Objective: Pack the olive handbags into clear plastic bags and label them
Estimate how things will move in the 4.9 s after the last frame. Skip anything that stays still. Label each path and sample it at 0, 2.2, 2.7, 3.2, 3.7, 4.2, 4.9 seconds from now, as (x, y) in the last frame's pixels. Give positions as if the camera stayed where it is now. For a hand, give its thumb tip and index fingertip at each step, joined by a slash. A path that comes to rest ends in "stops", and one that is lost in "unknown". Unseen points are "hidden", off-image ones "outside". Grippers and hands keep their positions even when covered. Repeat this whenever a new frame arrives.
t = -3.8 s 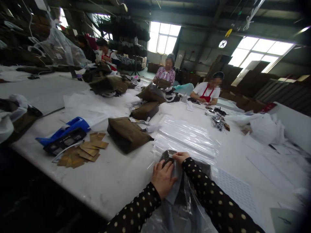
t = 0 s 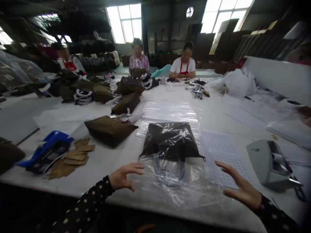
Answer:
clear plastic bag: (171, 162) hidden (177, 159) (173, 163) (176, 164) (173, 158) (172, 156)

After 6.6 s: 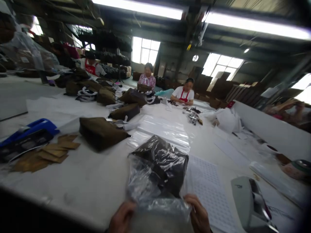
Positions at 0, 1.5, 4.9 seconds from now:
olive handbag: (159, 167) (154, 173) (148, 177)
clear plastic bag: (158, 184) (152, 183) (145, 182)
right hand: (192, 208)/(186, 207) (173, 203)/(178, 213) unknown

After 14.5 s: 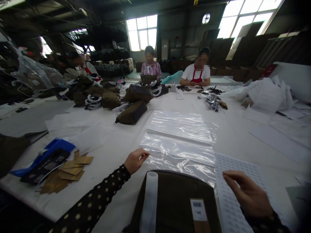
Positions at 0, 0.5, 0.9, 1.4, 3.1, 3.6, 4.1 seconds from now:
clear plastic bag: (179, 148) (179, 146) (178, 143) (178, 130) (180, 112) (218, 105) (294, 91)
left hand: (149, 159)/(150, 157) (158, 148)/(156, 152) (152, 149)/(152, 151) (155, 116)/(154, 117) (142, 164)/(148, 155) (174, 112)/(170, 109) (184, 109)/(183, 114)
right hand: (221, 180)/(220, 173) (196, 160)/(198, 166) (204, 157)/(201, 155) (205, 119)/(205, 121) (203, 85)/(203, 87) unknown

